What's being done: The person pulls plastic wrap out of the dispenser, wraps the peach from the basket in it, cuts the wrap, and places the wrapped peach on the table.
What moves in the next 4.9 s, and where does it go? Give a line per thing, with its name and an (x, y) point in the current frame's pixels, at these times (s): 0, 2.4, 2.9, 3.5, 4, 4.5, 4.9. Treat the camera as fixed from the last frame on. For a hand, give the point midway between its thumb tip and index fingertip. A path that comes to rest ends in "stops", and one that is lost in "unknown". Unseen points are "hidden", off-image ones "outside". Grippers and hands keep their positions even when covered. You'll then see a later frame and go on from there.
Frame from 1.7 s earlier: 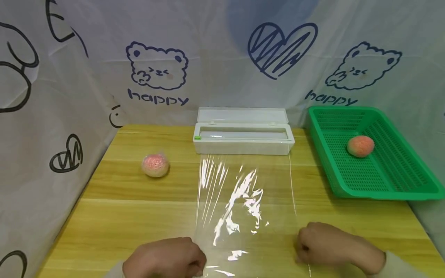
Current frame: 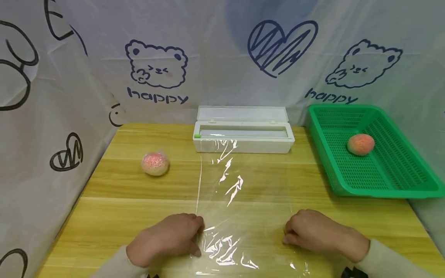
peach: (361, 144) hidden (357, 147) (356, 135) (326, 131) (263, 208) (249, 238)
left hand: (199, 239) (209, 223) stops

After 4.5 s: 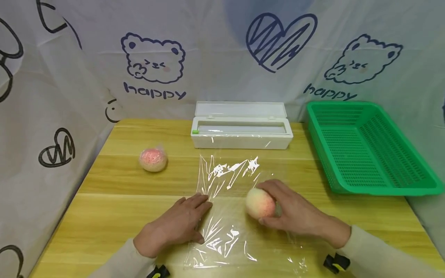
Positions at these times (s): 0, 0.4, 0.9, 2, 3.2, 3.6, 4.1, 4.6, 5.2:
peach: (261, 204) (246, 233) (243, 238) (243, 236) (242, 226) (242, 223) (242, 217) (240, 213) (242, 210)
clear plastic wrap sheet: (243, 203) (244, 202) (244, 200) (243, 198) (243, 190) (242, 185) (243, 179) stops
right hand: (255, 200) (242, 229) (239, 233) (239, 229) (241, 219) (241, 215) (241, 203) (238, 215) (239, 207)

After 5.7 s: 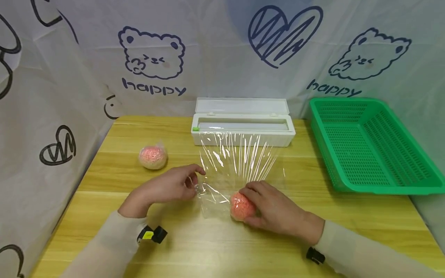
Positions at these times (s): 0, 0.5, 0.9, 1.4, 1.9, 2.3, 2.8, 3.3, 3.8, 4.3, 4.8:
peach: (243, 207) (244, 204) (245, 201) (243, 194) (241, 190) (241, 185) (243, 182) (245, 179) (243, 174) (241, 171) (242, 163)
clear plastic wrap sheet: (241, 175) (242, 169) (242, 167) (242, 164) (242, 162) (242, 158) (243, 156) (243, 154) stops
left hand: (202, 181) (242, 208) (243, 201) (240, 190) (241, 183) (238, 179) (241, 175) (242, 174) (241, 169) (242, 164) (237, 159)
right hand: (239, 203) (240, 200) (241, 193) (244, 186) (240, 189) (241, 183) (240, 177) (240, 172) (245, 166) (241, 170) (240, 161)

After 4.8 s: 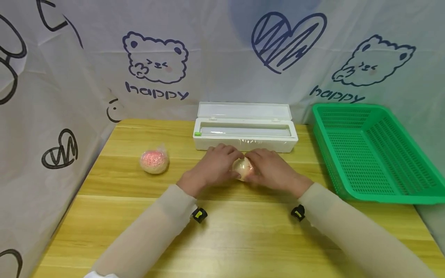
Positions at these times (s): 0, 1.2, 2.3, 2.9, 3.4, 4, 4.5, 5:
peach: (243, 168) (245, 159) (242, 158) stops
clear plastic wrap sheet: (245, 157) (245, 155) (242, 155) (240, 158) (233, 159) (231, 158) (224, 153) (224, 153)
left hand: (239, 164) (241, 158) (236, 154) (204, 140) (204, 154) (196, 145) (197, 134) (202, 132)
right hand: (242, 166) (243, 155) (243, 153) (240, 138) (230, 150) (229, 150) (219, 138) (202, 132)

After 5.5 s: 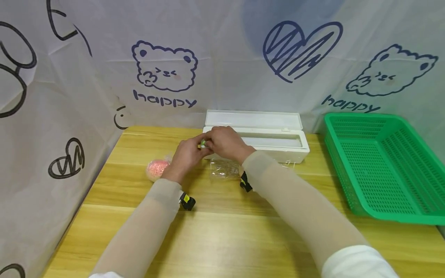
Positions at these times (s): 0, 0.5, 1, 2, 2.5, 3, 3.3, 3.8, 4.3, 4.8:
clear plastic wrap sheet: (232, 170) (232, 170) (232, 170) (232, 170) (232, 170) (232, 170) (232, 170) (232, 170) (232, 170) (250, 172)
green slide cutter: (204, 143) (205, 143) (207, 143) (224, 144) (249, 145) (270, 146) (286, 146) (303, 146) stops
right hand: (205, 142) (207, 142) (209, 143) (225, 145) (247, 146) (270, 147) (284, 148) (301, 151) unknown

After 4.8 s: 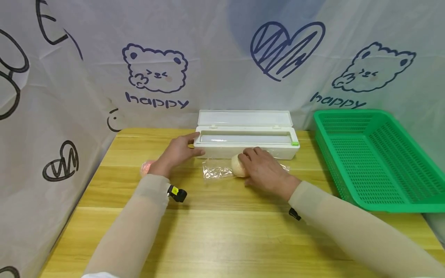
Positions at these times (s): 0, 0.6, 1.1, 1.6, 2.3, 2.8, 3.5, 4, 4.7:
peach: (242, 165) (242, 165) (241, 178) (240, 181) (240, 184) (238, 183) (228, 178) stops
clear plastic wrap sheet: (240, 168) (239, 167) (241, 180) (251, 186) (250, 187) (250, 185) (244, 173) stops
left hand: (202, 141) (214, 147) (237, 177) (239, 178) (239, 176) (236, 183) (229, 177) (231, 185) (229, 182)
right hand: (240, 169) (241, 165) (238, 176) (239, 169) (238, 179) (242, 166) (264, 148) (267, 152) (270, 148)

